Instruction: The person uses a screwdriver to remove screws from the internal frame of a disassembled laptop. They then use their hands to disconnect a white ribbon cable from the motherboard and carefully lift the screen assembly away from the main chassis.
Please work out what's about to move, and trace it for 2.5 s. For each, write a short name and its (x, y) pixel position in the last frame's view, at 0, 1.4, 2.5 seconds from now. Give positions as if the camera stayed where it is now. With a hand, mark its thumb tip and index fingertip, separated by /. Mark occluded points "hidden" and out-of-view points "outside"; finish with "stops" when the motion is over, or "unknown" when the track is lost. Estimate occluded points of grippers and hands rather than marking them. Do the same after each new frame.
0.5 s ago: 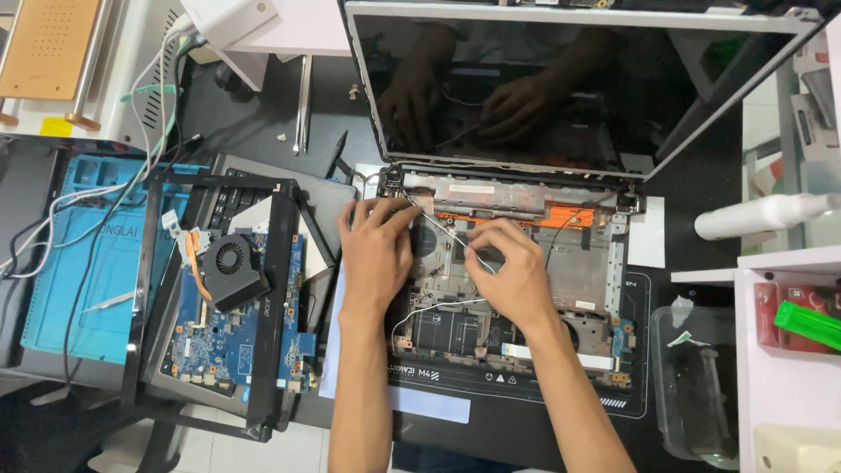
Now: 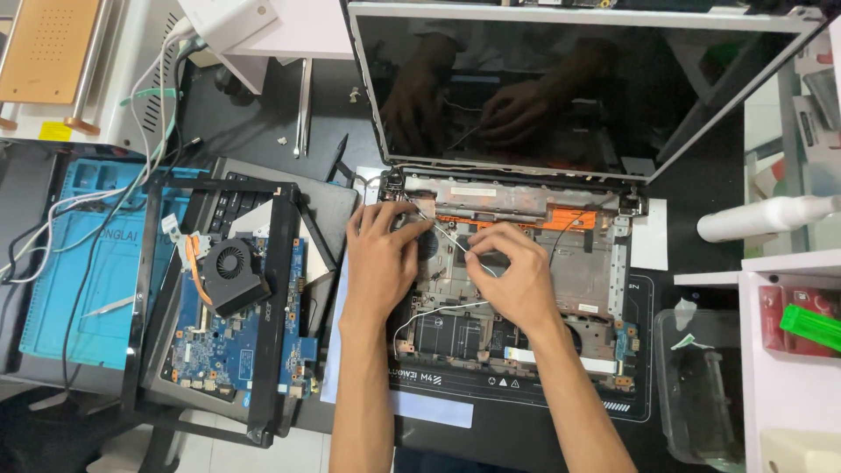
left hand: (412, 240)/(428, 222) (423, 251)/(448, 230) (420, 259)/(450, 242)

